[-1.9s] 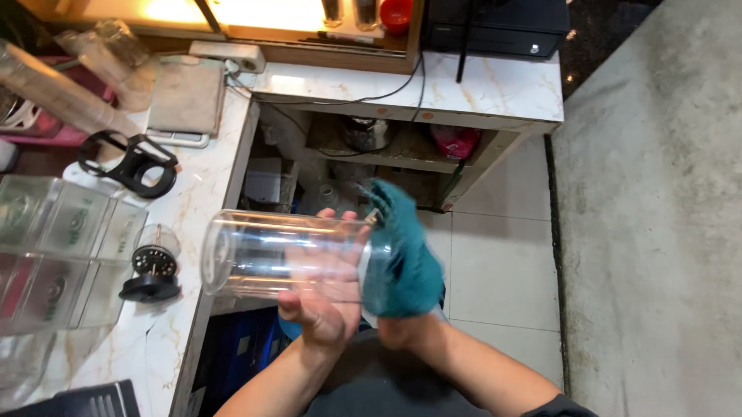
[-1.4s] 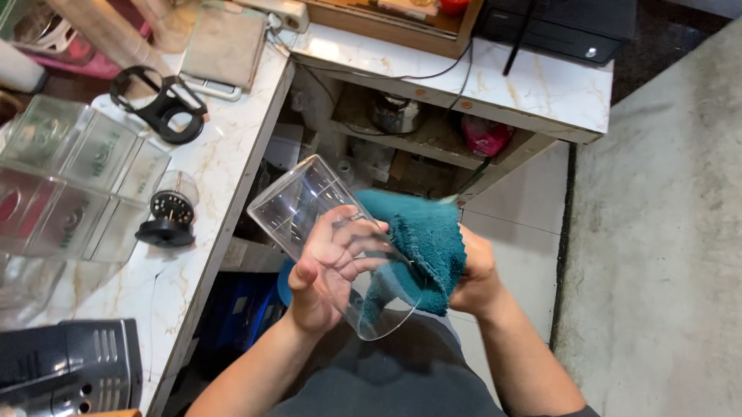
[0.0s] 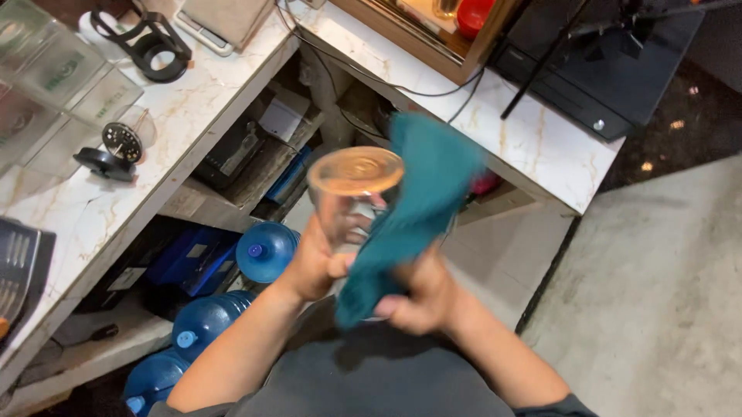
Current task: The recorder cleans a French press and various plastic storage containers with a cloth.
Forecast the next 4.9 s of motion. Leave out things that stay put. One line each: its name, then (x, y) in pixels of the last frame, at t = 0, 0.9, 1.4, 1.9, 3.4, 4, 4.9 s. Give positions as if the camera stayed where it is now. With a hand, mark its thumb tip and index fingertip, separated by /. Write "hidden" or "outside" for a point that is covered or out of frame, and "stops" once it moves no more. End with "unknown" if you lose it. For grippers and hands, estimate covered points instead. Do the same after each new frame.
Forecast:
clear glass French press beaker: (354, 214) (330, 294) (217, 286) (128, 276) (80, 130) (60, 145) outside
teal cloth: (412, 208) (316, 260) (201, 249) (98, 248) (155, 126) (151, 152) (60, 196)
left hand: (358, 263)/(364, 181) (366, 315)/(319, 280) (272, 301)/(238, 261) (190, 275)/(165, 237) (49, 153)/(66, 142) (89, 177)/(49, 160) (26, 279)/(48, 214)
right hand: (379, 306)/(360, 258) (329, 261)/(309, 246) (220, 253)/(196, 233) (134, 268)/(97, 240) (198, 149)/(146, 110) (197, 171)/(143, 131) (69, 214)/(74, 180)

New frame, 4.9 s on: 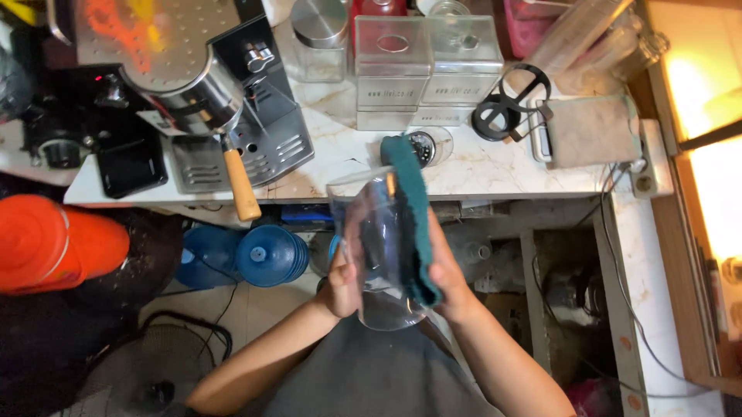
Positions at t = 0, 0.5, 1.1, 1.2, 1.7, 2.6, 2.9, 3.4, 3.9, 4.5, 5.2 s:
clear glass French press beaker: (377, 247) (407, 200) (489, 161) (485, 151) (464, 125) stops
teal cloth: (413, 220) (430, 316) (612, 314) (615, 304) (605, 267) (606, 288) (612, 266) (437, 250) (379, 291) (405, 293) (430, 301)
black French press frame: (510, 104) (510, 104) (510, 104) (510, 104) (510, 104) (535, 136) (543, 190) (413, 215) (348, 291) (348, 311) (328, 329)
left hand: (350, 266)/(370, 199) (368, 200)/(410, 186) (449, 149)/(493, 169) (445, 144)/(485, 163) (415, 143)/(465, 161) (534, 163)/(516, 157) (515, 183)/(520, 168) (379, 231)/(395, 232) (303, 286)/(320, 303) (288, 302)/(323, 302) (282, 312)/(303, 316)
right hand: (435, 269)/(410, 197) (475, 317)/(442, 289) (688, 340)/(617, 277) (686, 323)/(617, 270) (664, 272)/(590, 244) (665, 298)/(607, 266) (653, 302)/(612, 263) (443, 290)/(453, 244) (385, 292)/(384, 281) (423, 287)/(403, 269) (453, 282)/(433, 260)

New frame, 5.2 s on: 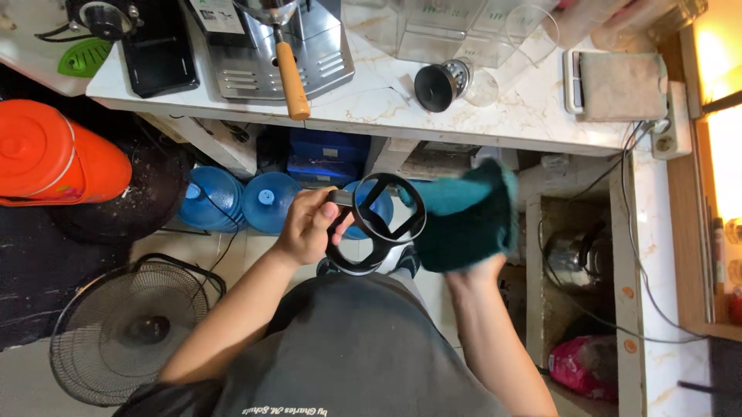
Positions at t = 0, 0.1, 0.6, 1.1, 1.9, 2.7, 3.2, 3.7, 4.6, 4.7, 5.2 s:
teal cloth: (464, 220) (501, 216) (390, 233) (405, 224) (412, 257) (409, 245) (395, 238) (465, 262) (446, 251) (478, 238) (514, 223)
black French press frame: (376, 222) (373, 226) (363, 225) (364, 191) (365, 217) (381, 228) (376, 225) (319, 205) (403, 203) (418, 202) (487, 189)
left hand: (329, 203)/(341, 220) (336, 204)/(341, 224) (373, 235)/(348, 227) (394, 250)/(380, 240) (362, 253)/(341, 174) (359, 251)/(349, 163) (339, 248)/(332, 160) (292, 178)/(341, 168) (376, 180)/(417, 158) (392, 180)/(425, 156) (432, 169)/(469, 168)
right hand: (493, 198)/(469, 182) (499, 199)/(477, 173) (392, 241)/(406, 253) (403, 222)/(396, 234) (436, 223)/(408, 242) (408, 257)/(404, 237) (406, 268)/(398, 248) (538, 223)/(481, 204) (487, 231)/(456, 222) (506, 232)/(471, 217) (494, 245)/(496, 227)

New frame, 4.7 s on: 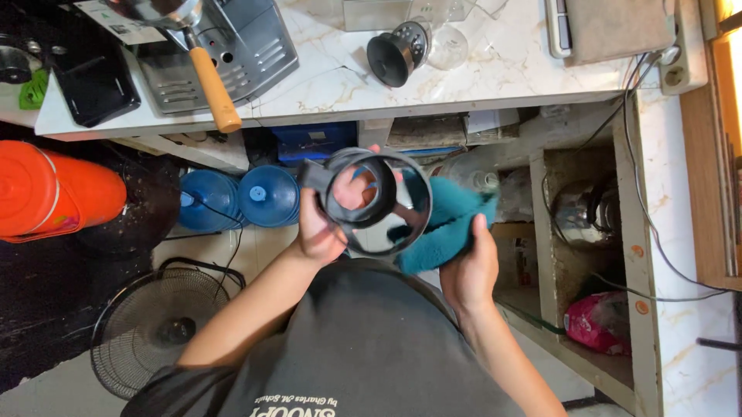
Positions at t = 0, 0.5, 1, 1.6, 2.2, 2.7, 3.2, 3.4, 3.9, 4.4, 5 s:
teal cloth: (449, 226) (470, 213) (507, 182) (538, 173) (676, 95) (561, 130) (417, 170) (410, 179) (400, 197) (327, 188) (366, 189)
black French press frame: (371, 200) (456, 171) (482, 181) (457, 106) (486, 90) (432, 103) (374, 169) (347, 196) (319, 192) (279, 167) (289, 183)
left hand: (325, 188)/(371, 149) (382, 162)/(429, 153) (422, 155)/(449, 129) (415, 137)/(437, 107) (487, 142)/(437, 107) (451, 165)/(384, 116) (386, 240)/(351, 203) (343, 234)/(299, 166) (301, 198)/(313, 160) (261, 172)/(265, 156) (275, 191)/(267, 155)
right hand: (475, 217)/(441, 203) (450, 239)/(450, 219) (470, 223)/(453, 180) (550, 165)/(522, 161) outside/(729, 83) (604, 153)/(549, 120) (407, 175)/(404, 161) (398, 180)/(395, 175) (429, 202)/(416, 187) (328, 250)/(312, 203) (368, 206)/(354, 197)

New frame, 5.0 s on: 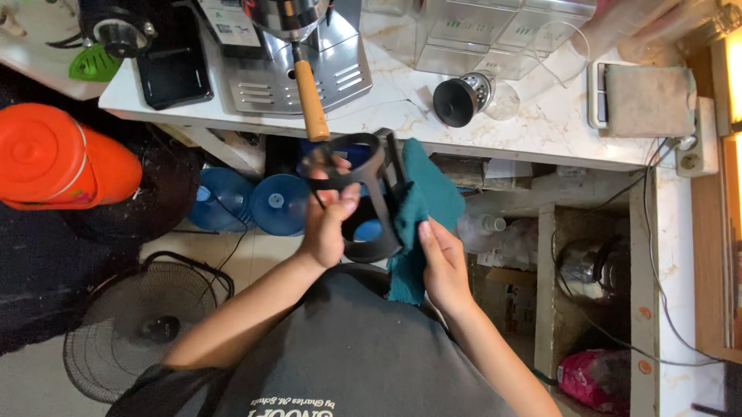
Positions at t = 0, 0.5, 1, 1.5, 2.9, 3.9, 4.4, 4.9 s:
teal cloth: (420, 214) (403, 219) (444, 247) (402, 233) (462, 237) (449, 227) (454, 230) (466, 221)
black French press frame: (357, 197) (348, 204) (343, 197) (395, 217) (416, 239) (401, 242) (404, 226) (405, 238)
left hand: (344, 202)/(341, 167) (339, 211)/(336, 184) (346, 211)/(325, 173) (395, 252)/(383, 212) (402, 280)/(385, 221) (390, 292)/(400, 247) (387, 268)/(396, 251) (393, 284)/(380, 205)
right hand: (420, 230)/(405, 219) (403, 241)/(399, 226) (472, 250)/(458, 246) (389, 249)/(413, 264) (475, 247)/(455, 247) (460, 228)/(443, 239) (465, 232)/(448, 246) (457, 255)/(452, 260)

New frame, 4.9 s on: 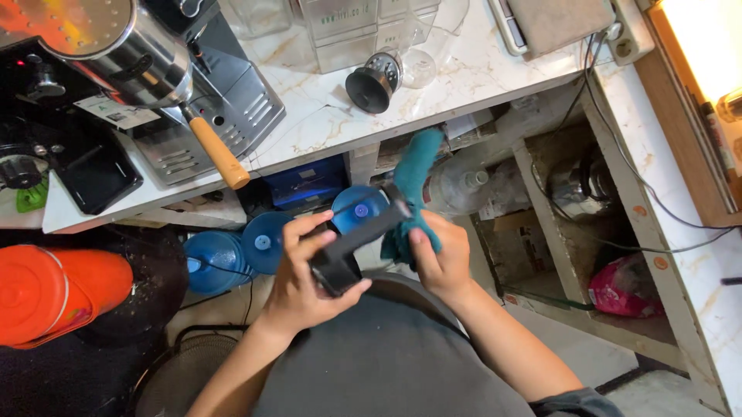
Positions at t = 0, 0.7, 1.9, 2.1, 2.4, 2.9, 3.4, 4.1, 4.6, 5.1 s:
clear glass French press beaker: (434, 35) (434, 35) (434, 35) (434, 35) (434, 35) (464, 36) (441, 108) (360, 227) (351, 236) (351, 247)
teal cloth: (412, 203) (398, 218) (521, 16) stops
black French press frame: (359, 241) (331, 243) (393, 143) (389, 146) (389, 151) (375, 160) (359, 200) (340, 245) (333, 250) (333, 255)
left hand: (368, 288)/(321, 221) (331, 283)/(304, 222) (358, 144)/(381, 128) (357, 154)/(377, 136) (361, 165)/(378, 138) (344, 181)/(373, 162) (319, 199)/(359, 202) (290, 249)/(335, 243) (292, 256)/(327, 246) (290, 264)/(301, 240)
right hand: (413, 238)/(415, 244) (394, 266)/(403, 256) (577, 2)/outside (527, 20)/outside (425, 75)/outside (460, 55)/outside (488, 114)/(498, 42) (387, 243)/(391, 167) (386, 228)/(374, 188) (381, 238)/(366, 179)

